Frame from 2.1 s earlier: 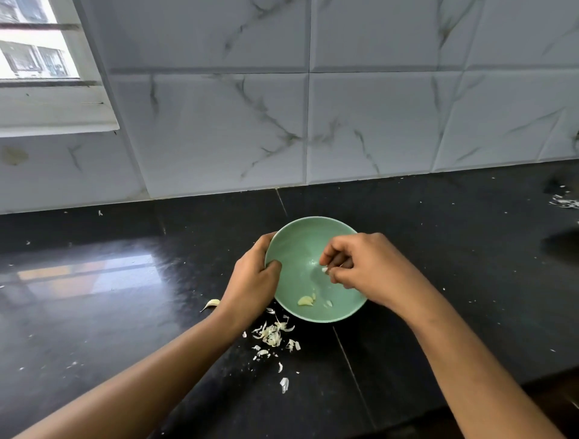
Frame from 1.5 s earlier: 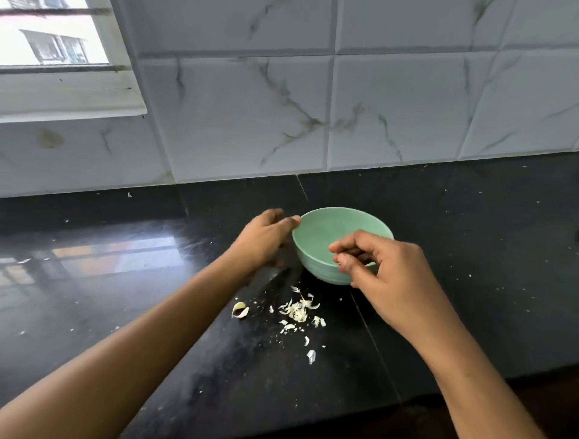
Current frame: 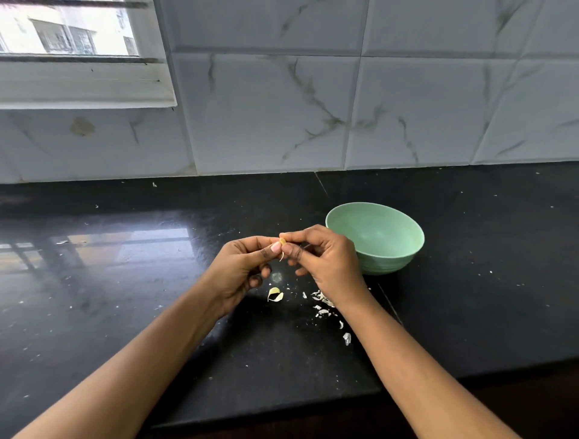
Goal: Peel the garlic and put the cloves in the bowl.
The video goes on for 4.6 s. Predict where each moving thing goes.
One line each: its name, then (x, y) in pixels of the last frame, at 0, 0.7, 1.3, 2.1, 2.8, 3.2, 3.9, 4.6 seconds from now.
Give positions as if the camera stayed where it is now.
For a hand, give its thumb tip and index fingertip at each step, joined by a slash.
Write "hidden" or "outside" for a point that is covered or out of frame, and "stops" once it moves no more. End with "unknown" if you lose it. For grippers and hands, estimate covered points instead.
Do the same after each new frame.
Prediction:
garlic clove: (281, 243) hidden hidden (306, 254) (310, 262) (312, 268) (290, 244) (303, 257)
left hand: (281, 250)/(286, 247) (314, 298)/(313, 274) (310, 284)/(311, 267) (304, 258)/(306, 248) (307, 264)/(310, 256) (311, 270)/(312, 262) (290, 244)/(293, 242) (303, 259)/(307, 257)
right hand: (282, 247)/(280, 237) (362, 288)/(358, 283) (361, 299)/(362, 300) (310, 255)/(305, 255) (311, 264)/(308, 266) (311, 268)/(314, 274) (319, 274)/(323, 270) (310, 269)/(310, 259)

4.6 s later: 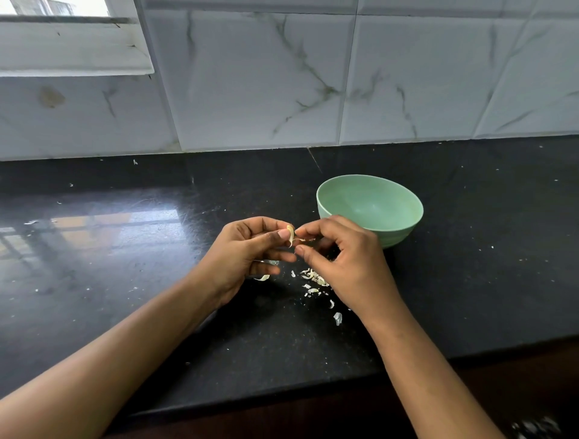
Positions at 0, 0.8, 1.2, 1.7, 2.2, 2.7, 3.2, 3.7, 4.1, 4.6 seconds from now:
garlic clove: (290, 232) (272, 216) (287, 227) (297, 241) (299, 245) (305, 249) (292, 231) (296, 234) stops
left hand: (290, 233)/(294, 232) (272, 218)/(277, 212) (282, 229)/(292, 226) (292, 242)/(296, 242) (300, 249)/(297, 242) (300, 251)/(304, 243) (291, 234)/(289, 226) (292, 237)/(290, 231) (292, 239)/(293, 236) (293, 239)/(294, 236)
right hand: (297, 245)/(298, 234) (309, 246)/(311, 242) (308, 247)/(310, 216) (315, 231)/(302, 218) (302, 244)/(300, 244) (309, 241)/(307, 248) (307, 243)/(313, 242) (318, 232)/(305, 225) (304, 237)/(305, 228) (294, 247)/(301, 247)

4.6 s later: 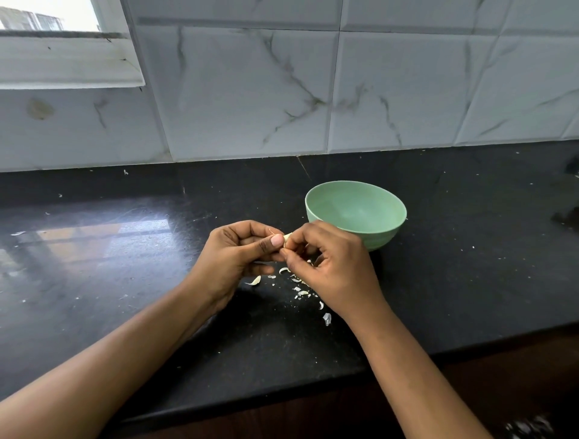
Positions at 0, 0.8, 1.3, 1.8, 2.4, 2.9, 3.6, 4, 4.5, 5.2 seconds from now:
garlic clove: (287, 238) (282, 255) (277, 228) (289, 238) (293, 240) stops
left hand: (282, 242)/(282, 240) (284, 249)/(279, 247) (272, 228)/(276, 233) (284, 241)/(285, 245) (294, 246)/(297, 248) (295, 249)/(292, 251) (293, 250)/(291, 246) (293, 249)/(294, 248) (290, 246)/(292, 244) (289, 237)/(289, 238)
right hand: (283, 250)/(289, 250) (281, 264)/(290, 264) (295, 254)/(304, 250) (291, 239)/(291, 231) (294, 237)/(290, 227) (296, 239)/(298, 231) (290, 245)/(290, 231) (291, 245)/(295, 233) (290, 242)/(296, 241) (297, 235)/(298, 230)

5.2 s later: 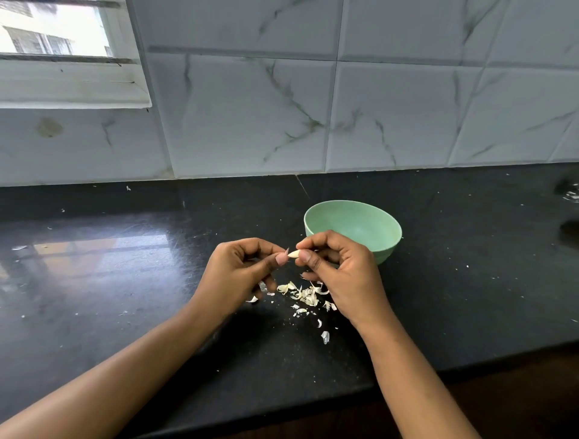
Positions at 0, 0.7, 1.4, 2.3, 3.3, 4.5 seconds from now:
garlic clove: (294, 254) (293, 255) (314, 239) (293, 258) (290, 257) (293, 264)
left hand: (289, 255)/(289, 256) (291, 262)/(293, 252) (279, 291)/(307, 239) (291, 261)/(291, 257) (286, 259)/(288, 264) (295, 268)/(286, 266)
right hand: (297, 253)/(298, 248) (296, 253)/(298, 250) (318, 235)/(321, 235) (291, 264)/(295, 259) (285, 263)/(296, 255) (294, 259)/(295, 256)

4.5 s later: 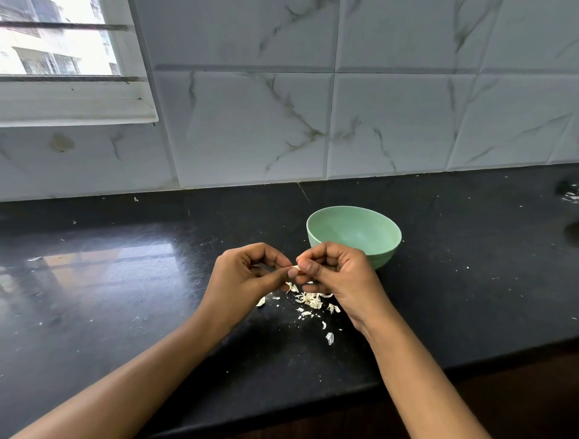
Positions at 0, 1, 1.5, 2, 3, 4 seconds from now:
garlic clove: (297, 268) (292, 262) (360, 230) (361, 241) hidden hidden
garlic clove: hidden hidden (253, 291) (253, 291) (253, 291) (296, 303)
left hand: (298, 271)/(290, 270) (294, 270)/(293, 276) (305, 218)/(302, 207) (312, 239)/(328, 210) (236, 280)/(247, 266) (260, 312)/(263, 290)
right hand: (297, 263)/(298, 260) (293, 267)/(289, 255) (359, 238)/(363, 228) (373, 241)/(362, 236) (257, 280)/(247, 277) (291, 306)/(285, 303)

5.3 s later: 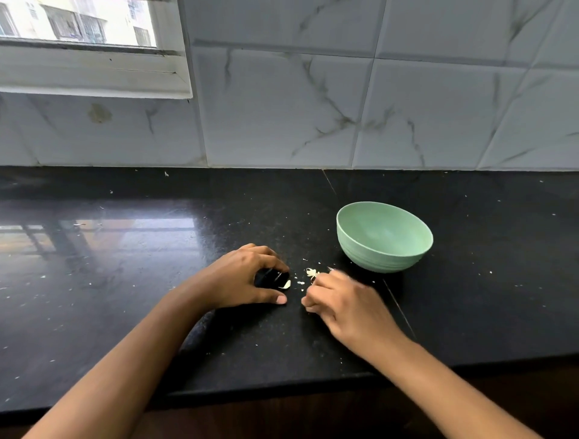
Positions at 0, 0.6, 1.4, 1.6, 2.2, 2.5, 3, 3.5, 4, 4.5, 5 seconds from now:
garlic clove: hidden hidden (300, 260) (304, 256) (306, 249) (305, 252) (306, 254) (304, 253) (289, 236) (293, 245) (298, 250)
left hand: (287, 297)/(291, 271) (288, 298)/(290, 273) (297, 270)/(298, 226) (302, 262)/(303, 249) (306, 250)/(304, 246) (306, 255)/(307, 248) (304, 260)/(309, 252) (306, 262)/(308, 249) (291, 243)/(291, 235) (293, 251)/(296, 241) (299, 256)/(302, 251)
right hand: (311, 308)/(311, 309) (307, 297)/(307, 298) (300, 262)/(295, 260) (307, 257)/(297, 255) (311, 251)/(306, 253) (307, 252)/(305, 255) (307, 254)/(306, 259) (305, 251)/(306, 257) (316, 252)/(317, 257) (327, 250)/(320, 243) (313, 253)/(298, 236)

